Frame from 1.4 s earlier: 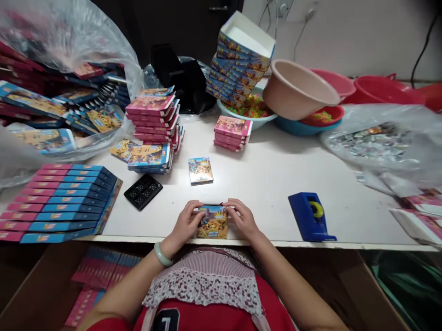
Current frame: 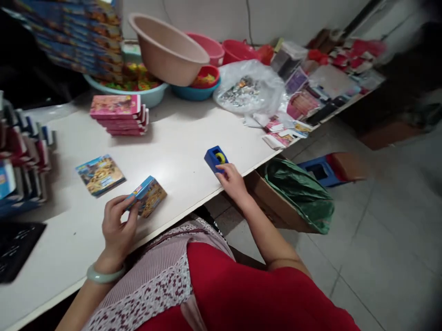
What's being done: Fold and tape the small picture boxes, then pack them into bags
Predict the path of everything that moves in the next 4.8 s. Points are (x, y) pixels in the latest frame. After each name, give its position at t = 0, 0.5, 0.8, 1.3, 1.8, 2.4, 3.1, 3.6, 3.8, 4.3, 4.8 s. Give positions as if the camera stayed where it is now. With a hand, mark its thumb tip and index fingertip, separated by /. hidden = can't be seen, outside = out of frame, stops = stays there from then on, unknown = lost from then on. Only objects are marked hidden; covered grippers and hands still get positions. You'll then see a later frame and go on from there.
small blue picture box: (148, 197) (153, 195) (154, 195) (154, 201) (158, 195) (97, 173) stops
small blue picture box: (6, 178) (6, 178) (6, 178) (6, 178) (6, 178) (6, 178) (100, 199) (160, 210) (159, 211) (160, 215) (162, 195)
left hand: (137, 205)/(133, 196) (142, 203)/(140, 193) (142, 203)/(140, 192) (148, 207)/(147, 203) (152, 205)/(161, 190) (61, 173)/(46, 162) (62, 210)/(34, 201) (142, 207)/(144, 205) (141, 202)/(140, 195) (151, 214)/(153, 208) (150, 202)/(146, 195)
right hand: (215, 172)/(212, 168) (229, 172)/(229, 173) (233, 175)/(232, 179) (225, 187)/(228, 192) (154, 193)/(150, 175) (160, 192)/(154, 193) (155, 200)/(144, 182) (169, 192)/(166, 192) (167, 191)/(167, 182) (169, 200)/(168, 201) (196, 188)/(191, 180)

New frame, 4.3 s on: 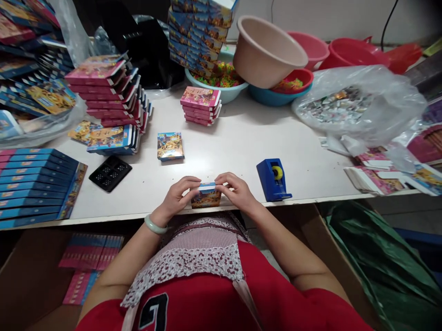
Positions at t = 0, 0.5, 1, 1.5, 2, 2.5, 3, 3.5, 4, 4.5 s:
small blue picture box: (206, 195) (210, 180) (215, 178) (218, 181) (212, 183) (170, 142) stops
small blue picture box: (109, 137) (109, 137) (109, 137) (109, 137) (109, 137) (112, 139) (142, 150) (201, 190) (201, 191) (201, 194)
left hand: (198, 191)/(202, 187) (200, 181)/(200, 174) (206, 181)/(210, 174) (210, 183)/(212, 180) (204, 175)/(208, 170) (127, 143)/(127, 126) (128, 155)/(117, 139) (188, 181)/(189, 181) (195, 179)/(194, 182) (190, 194)/(200, 189)
right hand: (215, 187)/(214, 187) (243, 188)/(241, 178) (285, 188)/(282, 190) (251, 198)/(247, 198) (212, 176)/(216, 159) (213, 186)/(212, 182) (198, 184)/(198, 168) (213, 178)/(211, 179) (209, 180)/(209, 180) (212, 192)/(208, 191)

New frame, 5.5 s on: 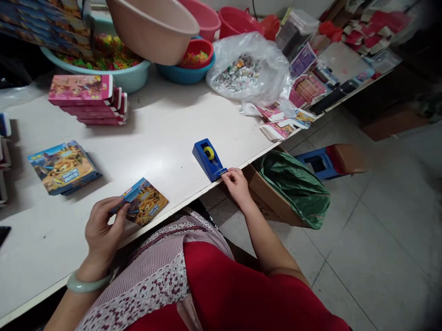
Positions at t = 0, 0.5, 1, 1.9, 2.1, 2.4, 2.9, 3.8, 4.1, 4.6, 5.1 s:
small blue picture box: (144, 201) (134, 211) (80, 179) (51, 164) stops
small blue picture box: outside outside outside (119, 206) (139, 213) (139, 210) (138, 215) (136, 214) (141, 198) (143, 197) (146, 202)
left hand: (127, 206)/(123, 200) (131, 209)/(133, 194) (49, 170)/(54, 162) (62, 224)/(44, 204) (110, 218)/(113, 206) (106, 208)/(104, 197) (111, 217)/(115, 212) (119, 217)/(116, 207) (125, 204)/(121, 198) (129, 206)/(122, 196) (137, 207)/(134, 202)
right hand: (222, 175)/(223, 179) (139, 205)/(131, 194) (146, 198)/(139, 179) (121, 209)/(117, 183) (139, 199)/(131, 192) (140, 192)/(139, 185) (137, 203)/(137, 202) (142, 206)/(133, 205) (209, 172)/(205, 169) (221, 172)/(221, 175) (163, 204)/(156, 200)

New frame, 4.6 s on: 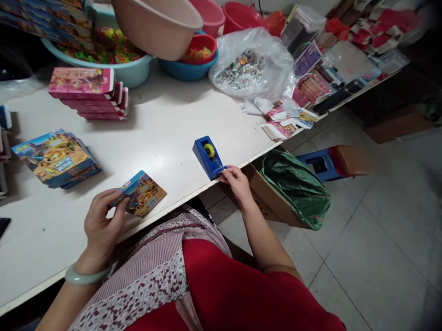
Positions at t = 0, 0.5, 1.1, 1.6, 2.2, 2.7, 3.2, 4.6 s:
small blue picture box: (143, 194) (145, 199) (88, 179) (50, 158) stops
small blue picture box: outside outside outside (35, 199) (120, 205) (135, 208) (136, 213) (145, 195)
left hand: (129, 202)/(122, 192) (136, 203)/(133, 198) (44, 170)/(49, 164) unknown
right hand: (222, 170)/(221, 174) (162, 201)/(155, 197) (146, 198)/(140, 183) (146, 209)/(143, 205) (128, 197)/(121, 177) (141, 192)/(140, 184) (142, 202)/(139, 202) (220, 172)/(221, 177)

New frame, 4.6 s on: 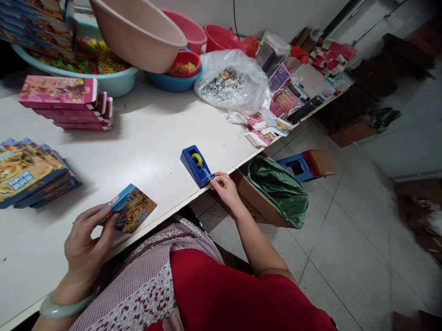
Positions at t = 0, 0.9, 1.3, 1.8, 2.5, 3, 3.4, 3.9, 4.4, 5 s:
small blue picture box: (132, 208) (131, 212) outside outside stops
small blue picture box: outside outside outside outside (105, 226) (111, 229) (112, 232) (119, 216) (136, 210) (138, 211)
left hand: (116, 218)/(108, 208) (122, 217)/(130, 204) outside outside (83, 235)/(71, 224) (94, 230)/(91, 221) (97, 237)/(102, 231) (108, 223)/(104, 216) (119, 218)/(118, 211) (127, 218)/(124, 214)
right hand: (209, 180)/(211, 184) (130, 207)/(128, 184) (132, 215)/(126, 207) (129, 221)/(131, 216) (130, 213)/(123, 196) (128, 208)/(127, 201) (128, 215)/(127, 217) (154, 204)/(146, 196) (209, 175)/(208, 178) (182, 204)/(179, 206)

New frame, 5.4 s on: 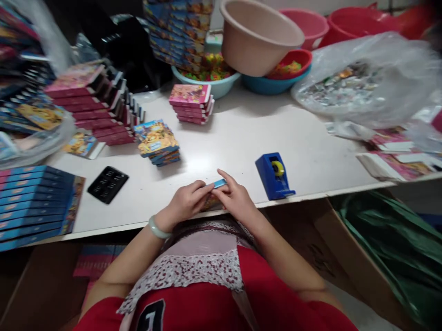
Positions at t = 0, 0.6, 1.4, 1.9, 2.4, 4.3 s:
small blue picture box: (214, 194) (148, 133) (145, 126) stops
short stack of pink picture boxes: (191, 103) (191, 103) (191, 104) (218, 125) (216, 188) (147, 179)
left hand: (206, 195)/(217, 185) (134, 117)/(134, 117) (195, 109)/(196, 88) unknown
right hand: (211, 189)/(212, 169) (205, 181)/(201, 176) (200, 112)/(200, 117) (226, 134)/(227, 140) (238, 183)/(247, 162) (154, 174)/(162, 167)

